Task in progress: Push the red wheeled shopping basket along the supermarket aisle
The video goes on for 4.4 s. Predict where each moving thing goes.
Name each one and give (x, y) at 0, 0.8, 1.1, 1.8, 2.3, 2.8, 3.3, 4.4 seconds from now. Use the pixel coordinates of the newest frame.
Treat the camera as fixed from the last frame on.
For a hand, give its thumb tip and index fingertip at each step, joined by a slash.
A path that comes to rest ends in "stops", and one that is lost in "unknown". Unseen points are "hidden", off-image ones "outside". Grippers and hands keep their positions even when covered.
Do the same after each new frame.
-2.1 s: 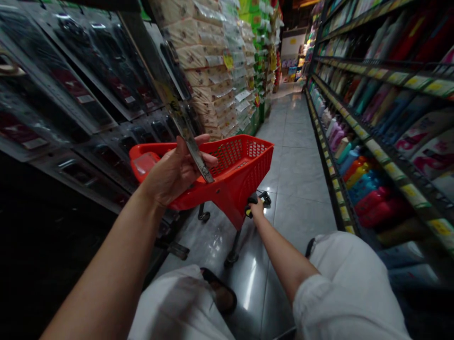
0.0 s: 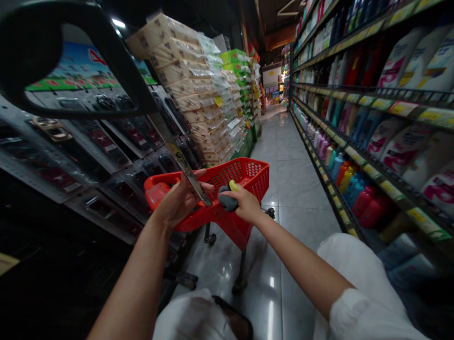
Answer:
red wheeled shopping basket: (221, 200) (224, 195) (225, 194) (227, 196) (228, 193) (227, 194) (226, 196) (230, 200)
grey and yellow cleaning cloth: (228, 196) (250, 178) (256, 175) (241, 203) (259, 193) (259, 191) (260, 213) (248, 195)
left hand: (190, 173)/(206, 172) (191, 172)/(207, 172) (193, 169)/(209, 170) (188, 172)/(206, 174) (191, 171)/(207, 173) (191, 172)/(208, 172) (193, 170)/(209, 171) (226, 162)/(239, 162)
right hand: (236, 206)/(222, 193) (253, 184)/(247, 180) (256, 178)/(252, 176) (241, 214)/(236, 201) (255, 202)/(259, 188) (256, 199)/(259, 185) (257, 222)/(256, 208) (253, 206)/(242, 187)

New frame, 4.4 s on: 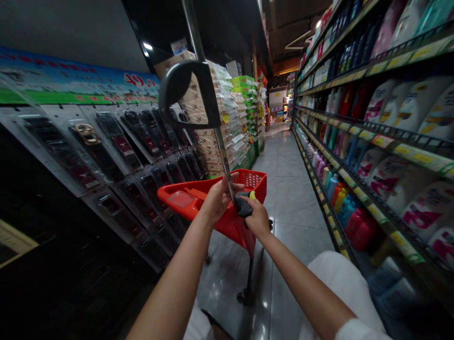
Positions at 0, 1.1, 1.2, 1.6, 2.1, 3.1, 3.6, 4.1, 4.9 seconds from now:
red wheeled shopping basket: (227, 206) (218, 203) (218, 204) (220, 205) (221, 204) (221, 207) (222, 206) (228, 203) (224, 205)
grey and yellow cleaning cloth: (244, 204) (243, 201) (246, 197) (248, 194) (259, 187) (255, 181) (244, 189) (243, 195) (241, 204)
left hand: (227, 174)/(238, 175) (193, 189)/(197, 191) (194, 189)/(196, 191) (196, 188)/(198, 192) (208, 190)/(211, 187) (204, 197)/(204, 207) (204, 197)/(203, 208) (204, 197)/(203, 206) (213, 195)/(211, 205)
right hand: (247, 215)/(239, 197) (246, 208)/(235, 200) (249, 205)/(237, 199) (253, 203)/(241, 194) (265, 189)/(255, 185) (259, 186)/(250, 182) (248, 197)/(238, 187) unknown

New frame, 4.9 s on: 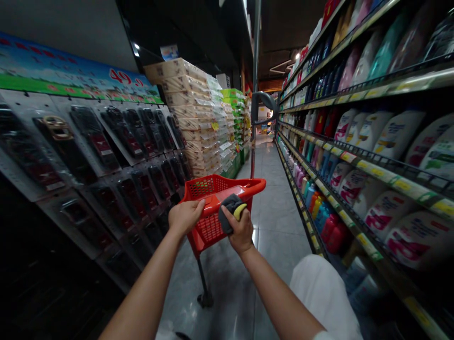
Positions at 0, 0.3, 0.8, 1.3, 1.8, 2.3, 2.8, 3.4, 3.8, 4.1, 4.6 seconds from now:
red wheeled shopping basket: (214, 212) (218, 209) (216, 209) (217, 210) (219, 210) (216, 209) (218, 208) (215, 207) (212, 209) (212, 214) (218, 220)
grey and yellow cleaning cloth: (231, 211) (268, 190) (264, 193) (244, 199) (260, 194) (229, 208) (244, 202) (240, 205) (251, 212) (253, 211) (245, 213)
left hand: (204, 201)/(201, 212) (195, 203)/(192, 214) (192, 203)/(189, 214) (207, 200)/(203, 213) (207, 198)/(203, 212) (202, 188)/(221, 206) (210, 182)/(227, 196) (200, 203)/(208, 202) (225, 210)/(230, 202) (238, 209)/(243, 202) (218, 226)/(216, 223)
right hand: (232, 222)/(225, 207) (264, 191)/(259, 181) (261, 194)/(261, 181) (240, 213)/(239, 194) (256, 203)/(256, 187) (230, 218)/(221, 205) (244, 214)/(237, 198) (241, 215)/(234, 200) (253, 225)/(243, 211) (255, 224)/(246, 208) (254, 223)/(241, 209)

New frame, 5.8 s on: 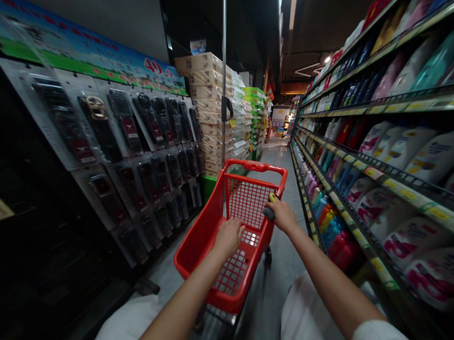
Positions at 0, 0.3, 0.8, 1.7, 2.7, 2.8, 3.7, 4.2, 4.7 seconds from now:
red wheeled shopping basket: (231, 231) (234, 237) (238, 247) (231, 253) (232, 233) (232, 231) (232, 231) (232, 233) (234, 238)
grey and yellow cleaning cloth: (270, 207) (265, 229) (279, 212) (238, 195) (265, 172) (251, 171) (203, 169) (246, 169) (229, 169)
left hand: (243, 228)/(242, 224) (218, 218)/(216, 207) (210, 203)/(204, 196) (198, 218)/(197, 214) (198, 201)/(198, 203) (198, 202)/(198, 204) (196, 205)/(199, 204) (198, 202)/(197, 202) (200, 202)/(199, 203)
right hand: (271, 215)/(264, 209) (265, 234)/(257, 230) (278, 219)/(270, 202) (242, 198)/(238, 193) (263, 175)/(260, 172) (248, 172)/(250, 172) (205, 176)/(203, 177) (249, 175)/(245, 172) (229, 176)/(224, 167)

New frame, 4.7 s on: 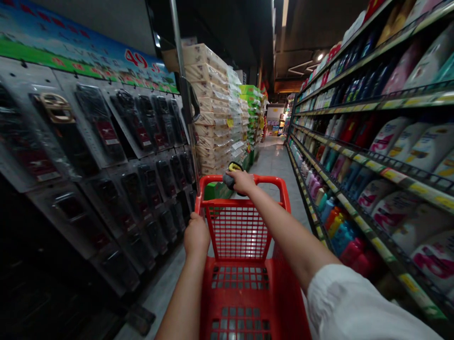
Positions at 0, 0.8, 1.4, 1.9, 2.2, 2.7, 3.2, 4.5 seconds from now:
red wheeled shopping basket: (243, 263) (244, 271) (241, 277) (240, 273) (241, 270) (241, 265) (238, 270) (239, 269)
grey and yellow cleaning cloth: (231, 176) (281, 196) (249, 203) (221, 206) (269, 198) (259, 174) (252, 183) (201, 203)
left hand: (199, 219)/(198, 220) (201, 217)/(199, 219) (192, 226)/(194, 224) (193, 227)/(189, 222) (197, 222)/(191, 215) (194, 224)/(190, 214) (192, 226)/(188, 216) (193, 228)/(188, 217)
right hand: (232, 184)/(225, 173) (286, 208)/(274, 201) (252, 211)/(246, 206) (224, 211)/(216, 204) (274, 203)/(265, 197) (264, 184)/(256, 172) (259, 191)/(247, 175) (205, 208)/(192, 194)

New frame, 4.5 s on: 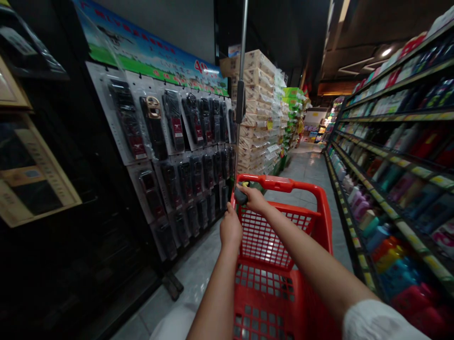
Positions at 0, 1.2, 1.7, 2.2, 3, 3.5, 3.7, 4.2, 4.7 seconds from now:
red wheeled shopping basket: (273, 264) (273, 256) (269, 248) (270, 258) (271, 271) (270, 267) stops
grey and yellow cleaning cloth: (241, 195) (255, 108) (237, 93) (235, 148) (242, 204) (242, 197) (249, 198) (307, 205) (306, 218)
left hand: (233, 215)/(229, 205) (231, 222)/(226, 204) (227, 222)/(226, 206) (229, 223)/(227, 206) (234, 223)/(218, 202) (231, 218)/(233, 211) (233, 217)/(229, 204) (236, 215)/(230, 199) (235, 215)/(228, 200)
right hand: (245, 201)/(235, 186) (254, 117)/(253, 94) (233, 111)/(231, 84) (232, 158)/(226, 143) (248, 213)/(236, 205) (242, 206)/(238, 195) (249, 202)/(242, 196) (312, 210)/(303, 206) (313, 225)/(300, 211)

